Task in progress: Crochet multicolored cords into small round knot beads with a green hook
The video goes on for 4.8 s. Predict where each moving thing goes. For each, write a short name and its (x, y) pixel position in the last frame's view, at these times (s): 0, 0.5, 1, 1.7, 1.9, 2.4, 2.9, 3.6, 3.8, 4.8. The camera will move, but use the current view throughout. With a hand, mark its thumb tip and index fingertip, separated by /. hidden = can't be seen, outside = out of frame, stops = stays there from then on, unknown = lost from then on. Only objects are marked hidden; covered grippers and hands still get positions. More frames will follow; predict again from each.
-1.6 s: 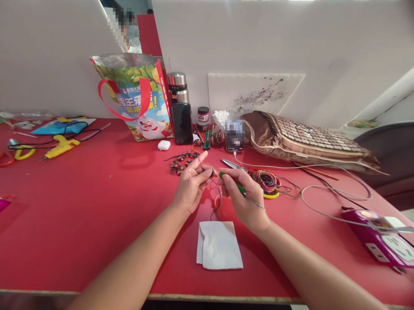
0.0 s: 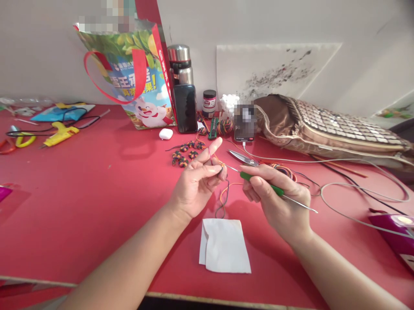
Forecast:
green-handled crochet hook: (262, 183) (266, 185) (268, 185) (264, 178) (263, 177) (261, 183) (266, 191) (270, 190) (271, 191) (277, 182)
multicolored cord knot with loose strands: (223, 170) (217, 170) (217, 169) (228, 173) (229, 173) (227, 171) (229, 174) (220, 171) (217, 170) (230, 174)
left hand: (223, 167)/(216, 135) (216, 171)/(224, 142) (217, 172)/(228, 149) (234, 174)/(233, 145) (235, 177)/(232, 142) (232, 166)/(228, 136) (234, 169)/(227, 134) (221, 169)/(230, 142) (218, 170)/(230, 145) (235, 173)/(239, 141)
right hand: (252, 177)/(242, 169) (254, 177)/(245, 172) (252, 179)/(242, 176) (257, 166)/(247, 167) (256, 165)/(246, 165) (255, 173)/(243, 170) (257, 180)/(244, 176) (260, 180)/(249, 177) (260, 182)/(247, 178) (271, 170)/(256, 173)

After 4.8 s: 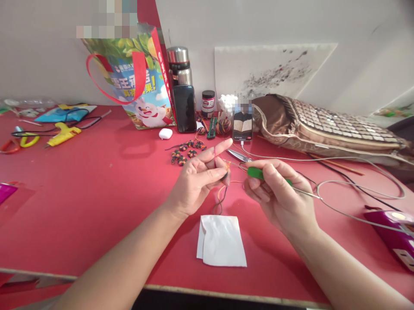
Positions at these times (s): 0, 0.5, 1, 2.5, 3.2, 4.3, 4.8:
green-handled crochet hook: (269, 177) (263, 183) (264, 186) (268, 184) (267, 180) (277, 198) (271, 190)
multicolored cord knot with loose strands: (226, 171) (227, 174) (226, 174) (213, 169) (225, 172) (239, 177) (235, 176)
left hand: (230, 169)/(235, 139) (237, 168)/(233, 134) (234, 167)/(226, 134) (214, 168)/(232, 148) (229, 171)/(237, 146) (260, 186)/(254, 149) (243, 183)/(245, 151)
right hand: (264, 166)/(250, 169) (254, 170)/(244, 171) (253, 176)/(242, 171) (259, 173)/(247, 174) (261, 166)/(248, 171) (248, 178)/(236, 174) (239, 176)/(243, 179)

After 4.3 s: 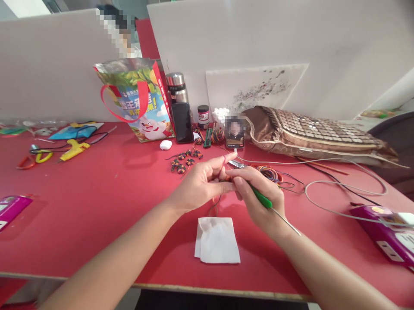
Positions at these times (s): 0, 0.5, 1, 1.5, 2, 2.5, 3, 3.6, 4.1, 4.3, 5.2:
green-handled crochet hook: (258, 195) (255, 189) (249, 193) (253, 184) (256, 181) (248, 185) (246, 186) (252, 185) (250, 187) (254, 185) (257, 186)
left hand: (245, 186)/(241, 155) (230, 184)/(233, 157) (226, 177)/(224, 157) (220, 167)/(226, 160) (231, 186)/(228, 154) (225, 178)/(227, 156) (227, 179)/(228, 156) (227, 184)/(229, 155) (231, 180)/(229, 153) (231, 181)/(231, 155) (218, 170)/(227, 160)
right hand: (235, 180)/(224, 177) (228, 179)/(232, 181) (226, 182)/(227, 183) (229, 173)/(232, 176) (231, 170)/(235, 176) (224, 176)/(227, 177) (219, 181)/(225, 183) (227, 176)/(229, 180) (220, 183)/(226, 181) (226, 179)/(230, 182) (227, 179)/(232, 180)

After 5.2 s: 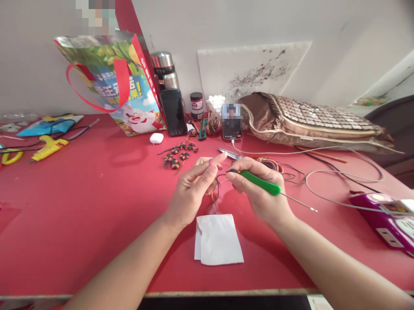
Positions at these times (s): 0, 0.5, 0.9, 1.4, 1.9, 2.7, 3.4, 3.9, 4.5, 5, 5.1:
green-handled crochet hook: (260, 183) (253, 192) (251, 198) (261, 196) (255, 192) (245, 195) (241, 193) (233, 191) (239, 186) (250, 175) (252, 175)
multicolored cord knot with loose strands: (232, 172) (226, 180) (223, 185) (230, 181) (228, 176) (217, 175) (214, 173) (211, 172) (211, 171) (214, 173) (216, 175)
left hand: (216, 166)/(226, 154) (213, 165)/(223, 151) (208, 160)/(216, 150) (216, 163)/(209, 192) (233, 178)/(226, 156) (227, 173)/(221, 154) (226, 174)/(222, 159) (219, 168)/(213, 149) (217, 172)/(210, 152) (219, 176)/(217, 155) (221, 177)/(220, 156)
right hand: (226, 175)/(232, 176) (221, 182)/(224, 186) (219, 186)/(219, 191) (225, 183)/(226, 188) (228, 177)/(223, 179) (229, 181)/(213, 170) (226, 182)/(214, 169) (221, 186)/(213, 169) (228, 181)/(221, 167) (238, 163)/(233, 173) (237, 164)/(233, 172)

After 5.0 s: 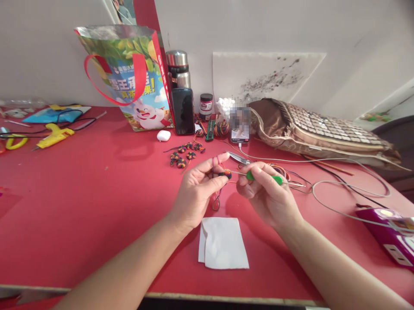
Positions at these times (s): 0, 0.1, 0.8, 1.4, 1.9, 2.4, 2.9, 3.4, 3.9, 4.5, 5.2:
green-handled crochet hook: (264, 178) (266, 179) (261, 196) (257, 187) (267, 183) (269, 181) (270, 184) (271, 184) (263, 195) (271, 193) (269, 185)
multicolored cord knot with loose strands: (226, 174) (227, 176) (227, 179) (229, 175) (226, 182) (225, 180) (226, 182) (225, 181) (227, 182) (234, 181) (230, 176)
left hand: (231, 177)/(230, 156) (232, 178)/(232, 157) (237, 178)/(237, 162) (236, 176)/(229, 157) (232, 188)/(238, 163) (229, 187)/(237, 164) (230, 187)/(238, 178) (230, 187)/(232, 185) (236, 184)/(241, 159) (245, 183)/(240, 158) (240, 178)/(229, 154)
right hand: (252, 166)/(245, 175) (251, 166)/(244, 175) (238, 183)/(234, 184) (250, 179)/(236, 164) (261, 164)/(246, 182) (267, 162)/(247, 174) (264, 166)/(252, 188) (264, 165)/(248, 179) (241, 185)/(238, 176) (242, 182)/(245, 184) (254, 169)/(244, 172)

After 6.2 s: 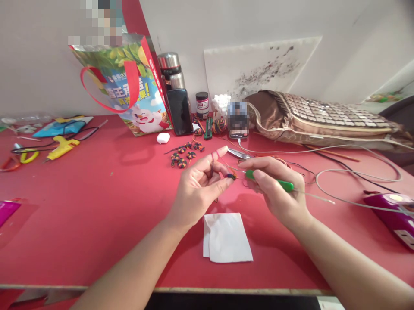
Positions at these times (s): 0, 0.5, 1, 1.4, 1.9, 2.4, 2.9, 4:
green-handled crochet hook: (269, 181) (259, 178) (271, 177) (272, 173) (273, 171) (276, 172) (276, 173) (277, 178)
left hand: (240, 180)/(232, 162) (232, 174)/(222, 150) (239, 183)/(234, 162) (234, 174)/(224, 153) (232, 173)/(222, 151) stops
right hand: (250, 169)/(240, 169) (246, 171)/(240, 161) (263, 160)/(253, 179) (267, 156)/(252, 172) (267, 153)/(253, 168) (267, 153)/(255, 172) (268, 154)/(255, 172) (261, 163)/(249, 173)

